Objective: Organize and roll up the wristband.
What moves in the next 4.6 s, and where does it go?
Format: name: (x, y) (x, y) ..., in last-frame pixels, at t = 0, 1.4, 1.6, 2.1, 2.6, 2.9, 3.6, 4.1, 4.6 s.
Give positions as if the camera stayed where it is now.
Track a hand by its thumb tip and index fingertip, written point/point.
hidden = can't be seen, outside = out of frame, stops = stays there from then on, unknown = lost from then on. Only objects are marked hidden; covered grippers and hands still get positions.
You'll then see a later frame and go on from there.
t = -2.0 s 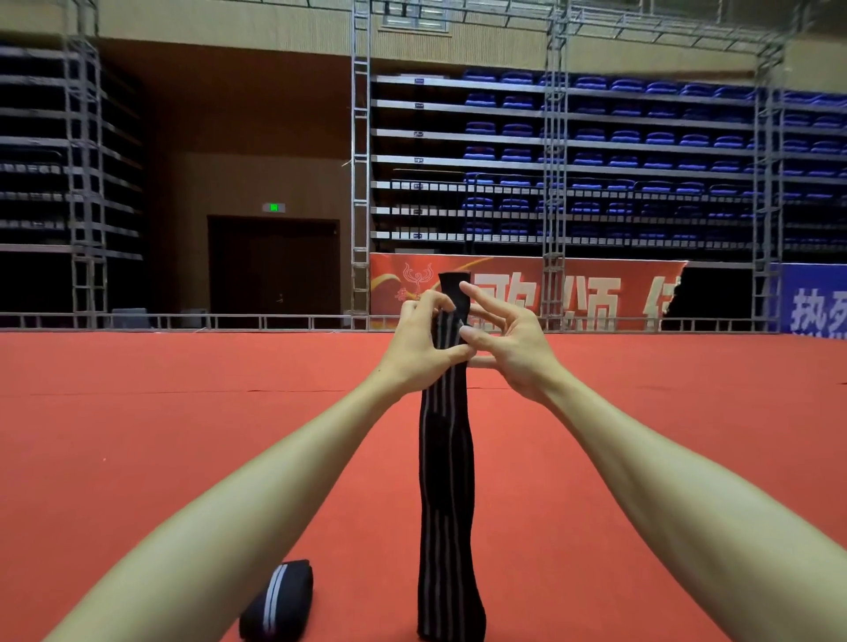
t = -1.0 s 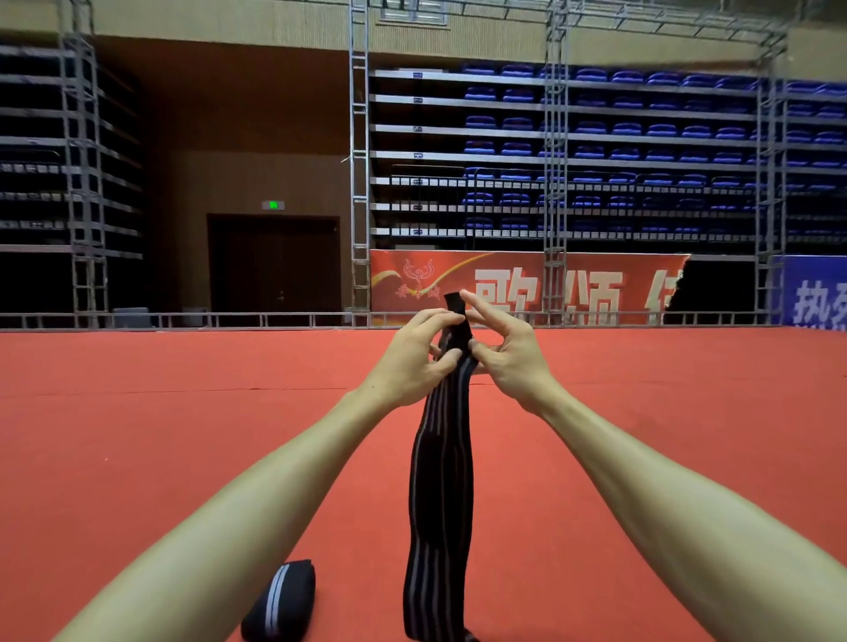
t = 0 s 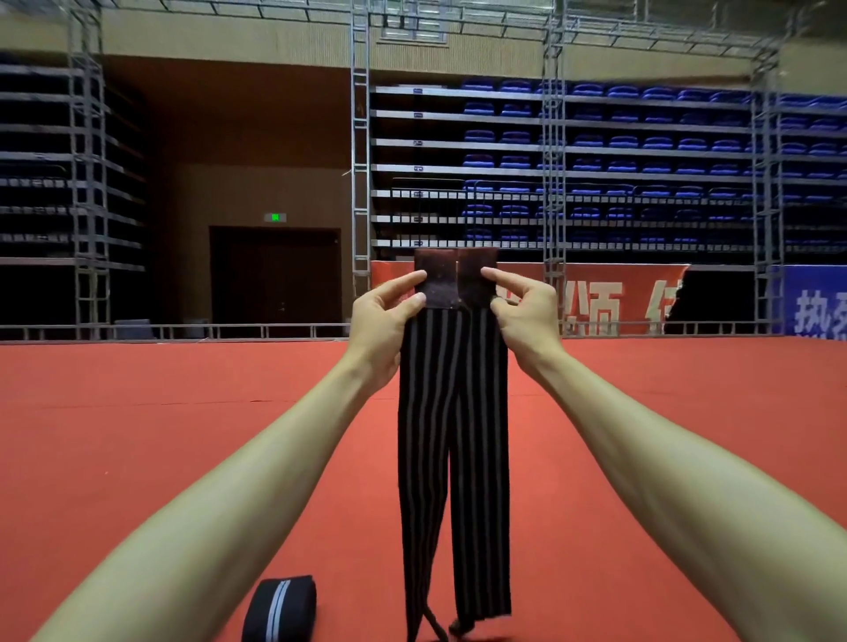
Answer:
black wristband pair with wide gray stripes: (457, 430) (463, 451) (463, 448) (460, 449) (460, 453) (460, 454) (462, 461) (467, 452) (471, 443)
left hand: (421, 302)/(428, 278) (434, 316)/(437, 290) (443, 317)/(444, 292) (446, 318)/(444, 291) (444, 325)/(451, 295) (446, 317)/(446, 292) (453, 364)/(452, 322) (471, 450)/(468, 371) (465, 472)/(471, 396)
right hand: (500, 307)/(484, 272) (461, 304)/(473, 286) (452, 313)/(468, 291) (463, 317)/(470, 283) (463, 321)/(459, 298) (459, 333)/(450, 304) (458, 344)/(454, 316) (468, 325)/(462, 295) (474, 319)/(469, 291)

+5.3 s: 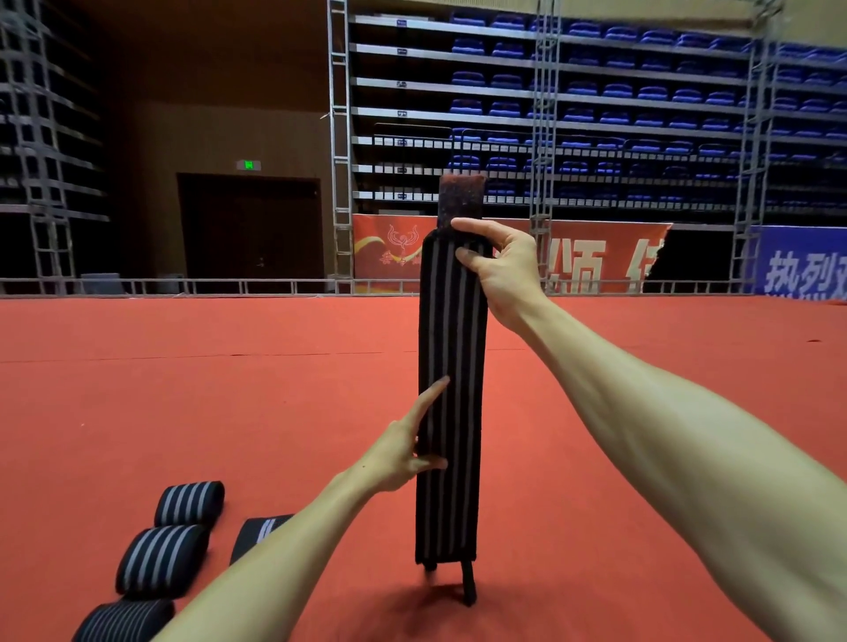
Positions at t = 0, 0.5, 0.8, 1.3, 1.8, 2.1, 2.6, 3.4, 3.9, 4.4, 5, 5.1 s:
black wristband pair with wide gray stripes: (451, 375) (456, 391) (463, 434) (461, 468) (460, 472) (456, 472) (459, 469) (459, 467) (459, 465) (457, 463) stops
left hand: (441, 458)/(452, 376) (451, 481)/(447, 403) (454, 511)/(453, 451) (453, 514)/(448, 502) (450, 407)/(450, 399) (443, 423)/(444, 417) (455, 420)/(456, 414) stops
right hand: (459, 254)/(453, 223) (465, 264)/(462, 237) (468, 334)/(463, 312) (464, 390)/(459, 371) (463, 441)/(456, 422) (451, 444)/(449, 435) (469, 421)/(472, 414) (470, 422)/(468, 413) (470, 419)/(468, 414) stops

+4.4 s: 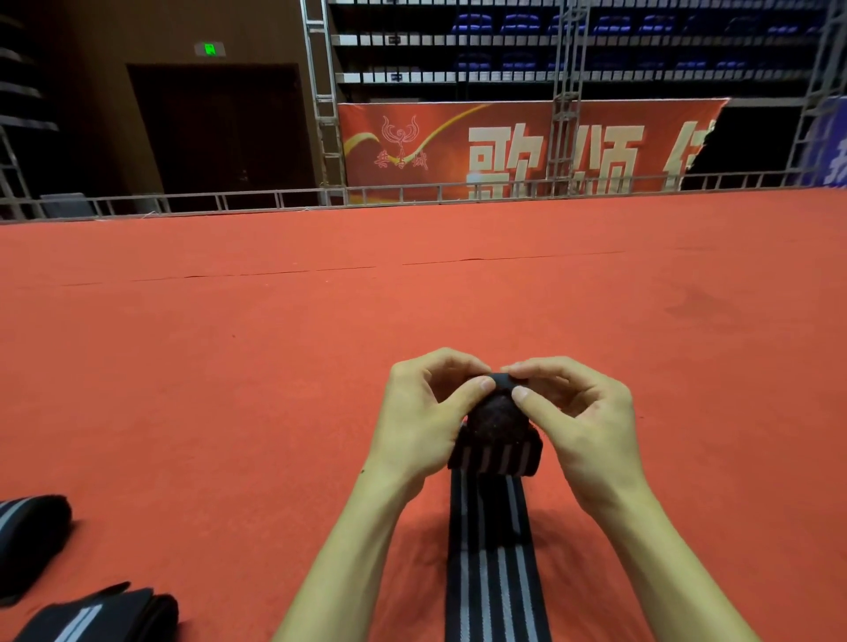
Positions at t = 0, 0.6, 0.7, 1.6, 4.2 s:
black wristband pair with wide gray stripes: (491, 477) (494, 468) (494, 466) (495, 461) (502, 445)
left hand: (487, 381)/(496, 378) (491, 382)/(503, 372) (491, 377)/(499, 370) (499, 376)/(502, 371) (519, 381)/(499, 350)

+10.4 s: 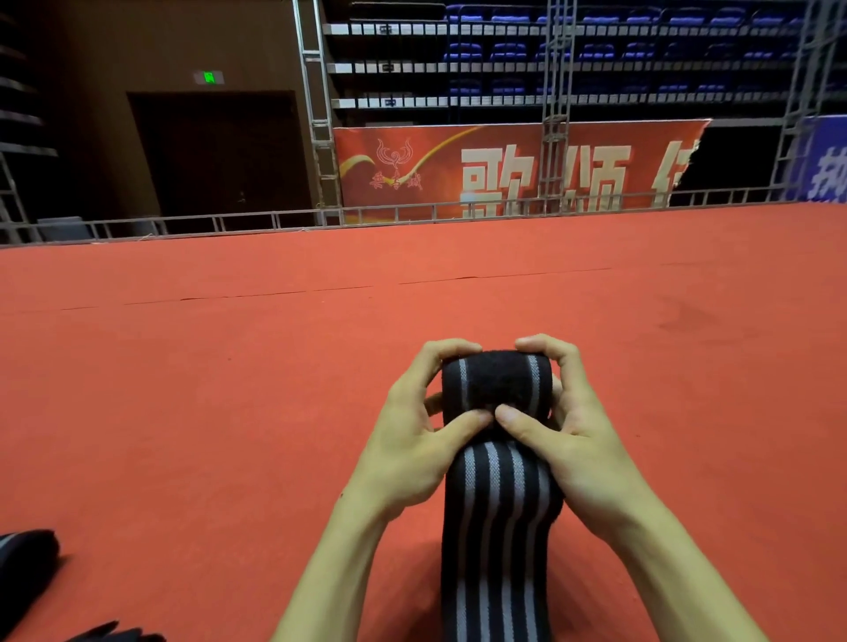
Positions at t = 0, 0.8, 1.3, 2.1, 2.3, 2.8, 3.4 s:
black wristband pair with wide gray stripes: hidden (501, 441) (500, 437) (499, 431) (500, 422) (496, 415) (497, 411)

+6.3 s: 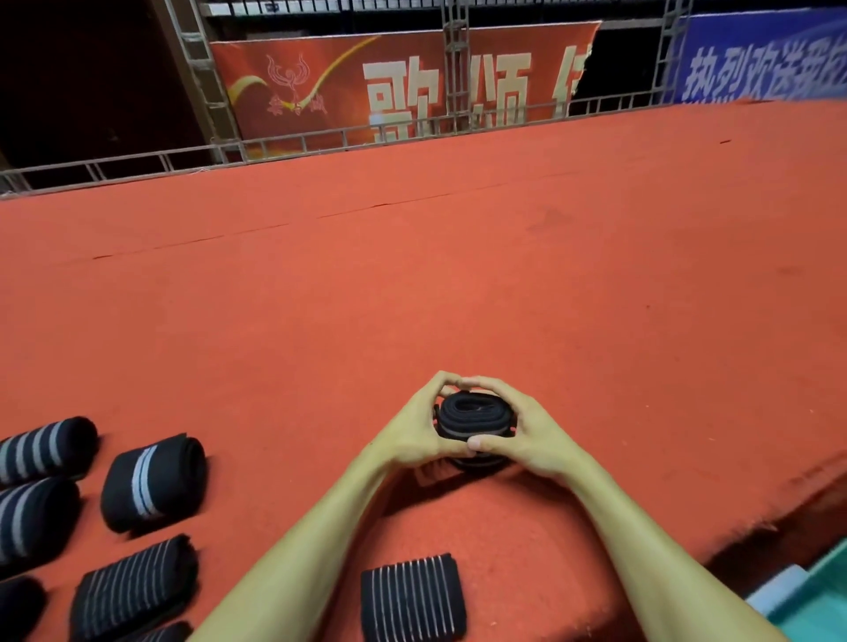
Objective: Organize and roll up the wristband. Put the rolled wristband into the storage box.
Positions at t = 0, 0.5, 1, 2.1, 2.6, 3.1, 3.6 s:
black wristband pair with wide gray stripes: hidden (475, 432) (482, 451) (647, 487) outside outside outside
rolled black wristband with thin stripes: (413, 601) (413, 601) (418, 582) (564, 475) (776, 514) (819, 606) (793, 611)

